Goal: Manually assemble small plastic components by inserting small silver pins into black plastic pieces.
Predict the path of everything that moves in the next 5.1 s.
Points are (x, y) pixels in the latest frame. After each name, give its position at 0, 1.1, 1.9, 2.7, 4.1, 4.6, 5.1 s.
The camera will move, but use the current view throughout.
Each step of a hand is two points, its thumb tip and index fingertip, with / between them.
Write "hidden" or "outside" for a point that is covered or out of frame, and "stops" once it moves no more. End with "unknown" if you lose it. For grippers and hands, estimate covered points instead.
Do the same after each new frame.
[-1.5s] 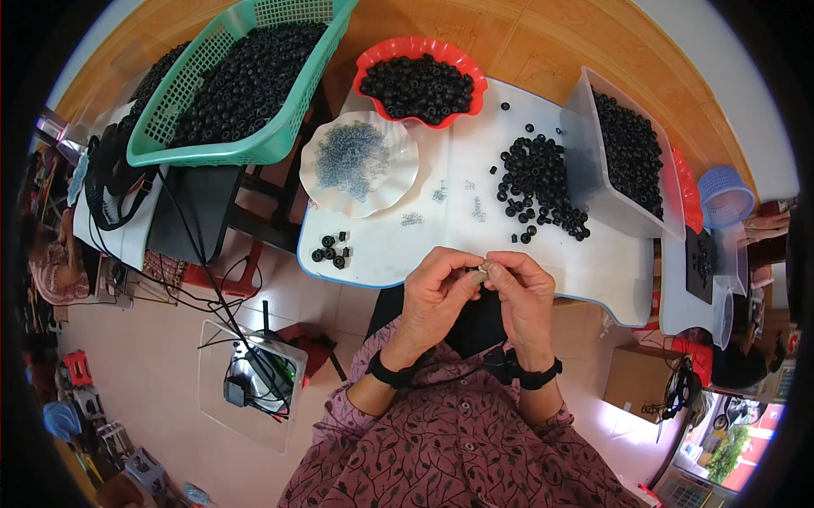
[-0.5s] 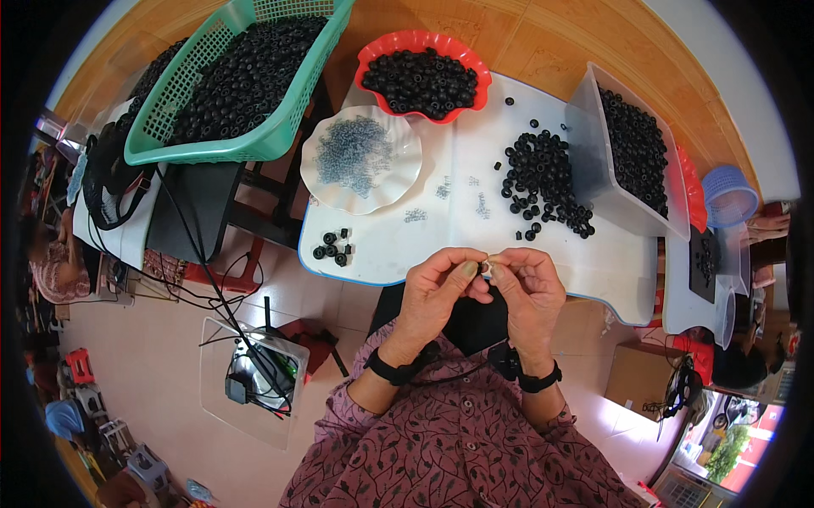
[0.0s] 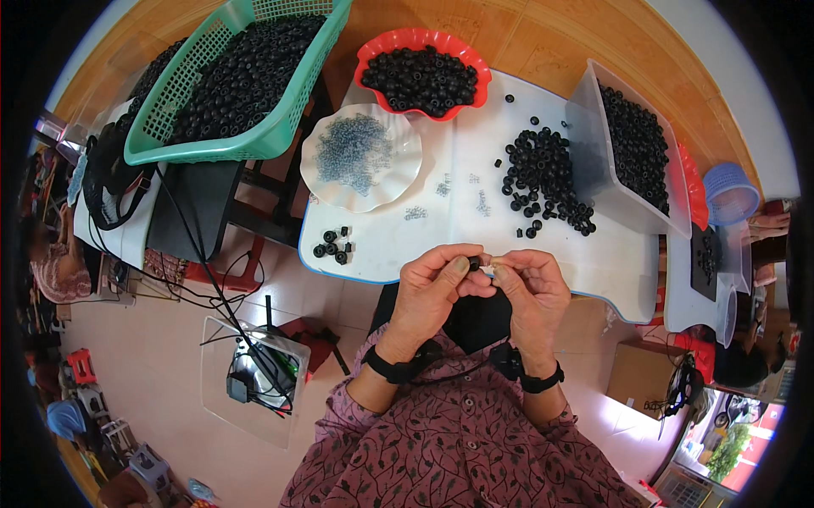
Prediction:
left hand: (464, 263)/(480, 250) (463, 268)/(469, 246) (467, 272)/(471, 247) (472, 280)/(477, 260) (467, 274)/(477, 263) (465, 265)/(475, 257) (469, 259)/(480, 251)

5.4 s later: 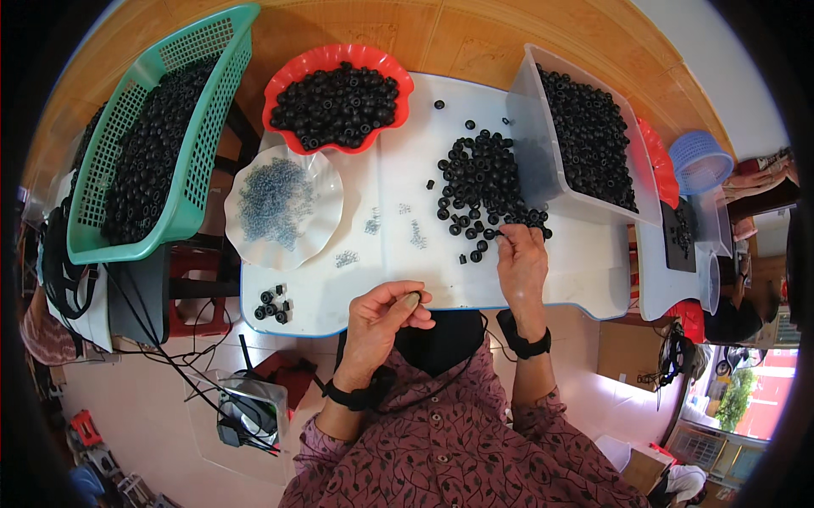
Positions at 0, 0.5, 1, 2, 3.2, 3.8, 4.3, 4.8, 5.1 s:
round black plastic shell: (417, 296) (431, 296) (445, 307) (447, 325) (432, 321) stops
small black plastic plunger: hidden (483, 269) (455, 296) (454, 308) (446, 323) stops
left hand: (411, 296)/(423, 285) (426, 297)/(436, 284) (439, 309)/(449, 292) (435, 321)/(446, 302) (418, 322)/(431, 304) (420, 323)/(429, 304) (430, 330)/(435, 304) (425, 328)/(432, 301) unknown
right hand: (507, 240)/(506, 230) (488, 275)/(488, 264) (462, 302)/(462, 283) (459, 317)/(460, 302) (452, 326)/(452, 318) stops

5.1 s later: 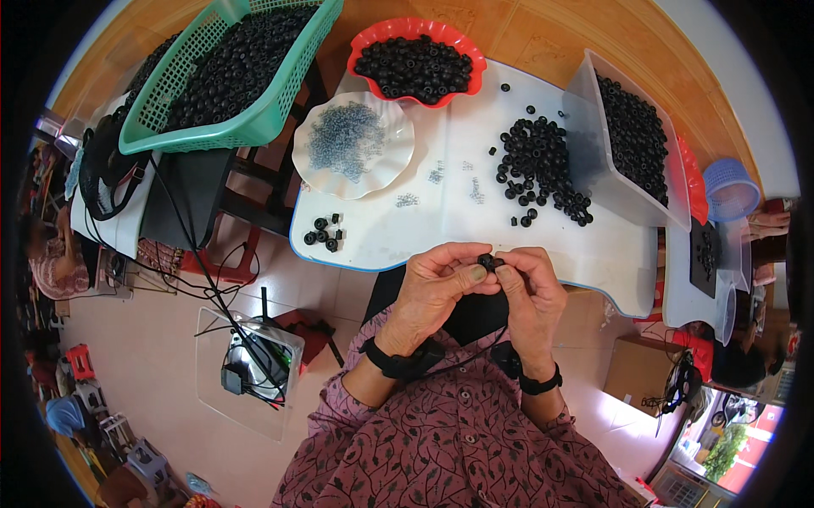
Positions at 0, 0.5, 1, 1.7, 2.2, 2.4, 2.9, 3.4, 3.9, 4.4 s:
round black plastic shell: (485, 262) (484, 263) (484, 264) (481, 268) (483, 269) (487, 272) (481, 268) (474, 264) (465, 261) hidden
right hand: (502, 268)/(503, 258) (499, 267)/(501, 259) (499, 266)/(502, 258) (492, 275)/(498, 263) (496, 273)/(498, 265) (494, 277)/(499, 268) (488, 284)/(490, 271) (491, 271)/(493, 251) (469, 289)/(481, 249) (476, 269)/(476, 248)

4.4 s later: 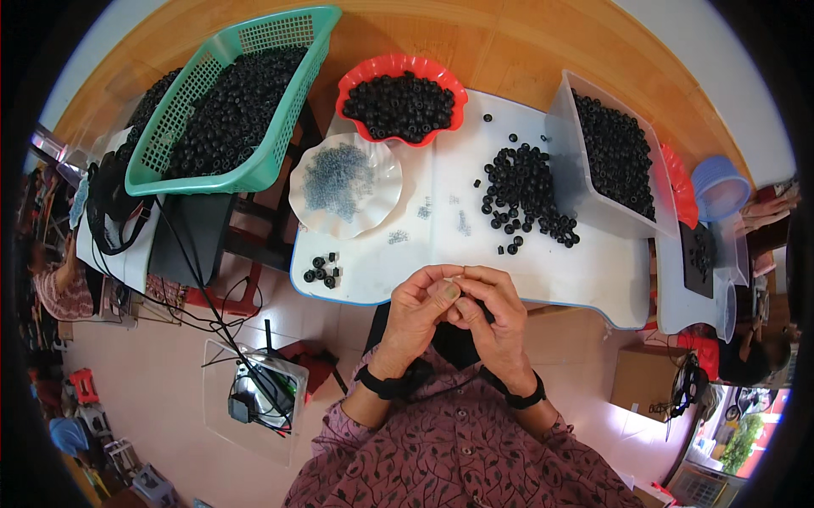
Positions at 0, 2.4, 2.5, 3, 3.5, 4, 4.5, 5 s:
left hand: (448, 285)/(458, 271) (423, 266)/(428, 261) (423, 266)/(428, 261) unknown
right hand: (464, 299)/(462, 280) (544, 227)/(541, 210) (545, 228)/(542, 211) (546, 224)/(537, 198) (537, 224)/(535, 204) (548, 233)/(543, 221) (544, 226)/(535, 210) (537, 224)/(539, 216)

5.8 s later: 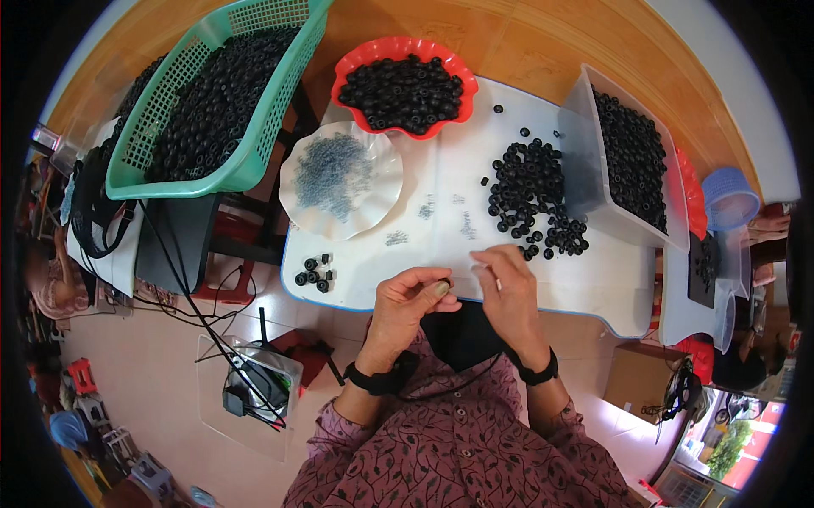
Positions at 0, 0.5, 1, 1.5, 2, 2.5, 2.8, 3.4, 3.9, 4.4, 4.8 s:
round black plastic shell: (448, 283) (438, 277) (438, 276) (457, 282) (466, 292) (462, 289) (457, 291) (461, 297) (464, 307) (464, 314) (457, 333)
small silver spring pin: hidden hidden hidden (479, 273) (472, 287) (472, 286) (470, 289) (472, 300) hidden hidden hidden
left hand: (442, 286)/(450, 273) (435, 281)/(443, 268) (433, 278)/(442, 266) (454, 287)/(461, 273) (463, 295)/(466, 283) (461, 301)/(464, 277) (451, 300)/(460, 274) (456, 308)/(462, 283) (461, 316)/(467, 294) (456, 323)/(468, 299) (454, 335)/(466, 317)
right hand: (478, 272)/(476, 259) (482, 239)/(482, 230) (492, 249)/(493, 243) (490, 276)/(493, 265) (483, 289)/(483, 277) (488, 288)/(490, 275) (487, 295)/(489, 282) (486, 302)/(489, 292) (481, 309)/(486, 300) (481, 312)/(483, 298) (468, 332)/(474, 316)

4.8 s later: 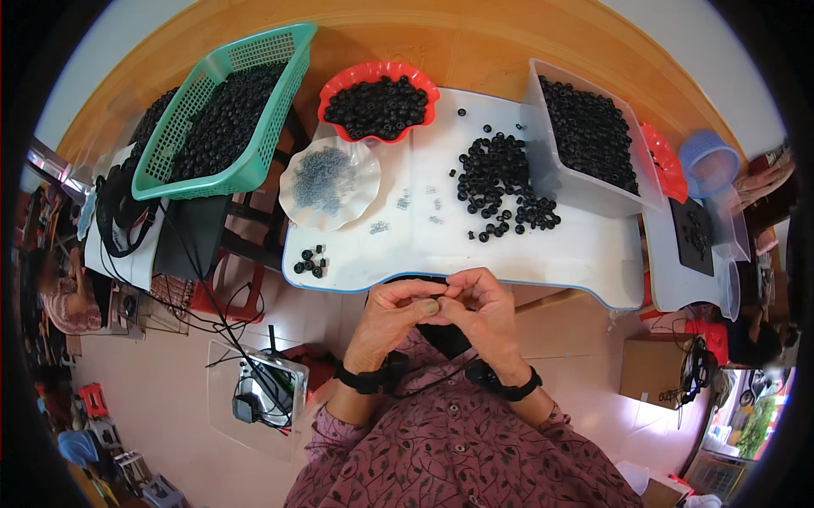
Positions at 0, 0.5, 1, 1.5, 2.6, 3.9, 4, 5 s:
round black plastic shell: (435, 301) (440, 292) (442, 280) hidden (456, 258) (445, 259) stops
small black plastic plunger: (471, 235) (471, 235) (471, 245) (471, 255) (466, 251) (454, 256) stops
left hand: (432, 302)/(442, 285) (433, 290)/(443, 278) (437, 279)/(446, 269) (452, 266)/(461, 257) (446, 256)/(458, 249) (435, 262)/(446, 246) (435, 262)/(446, 247) (435, 268)/(440, 253)
right hand: (445, 298)/(449, 284) (485, 257)/(482, 249) (481, 244)/(474, 232) (481, 256)/(472, 252) (472, 256)/(465, 244) (459, 260)/(454, 247) stops

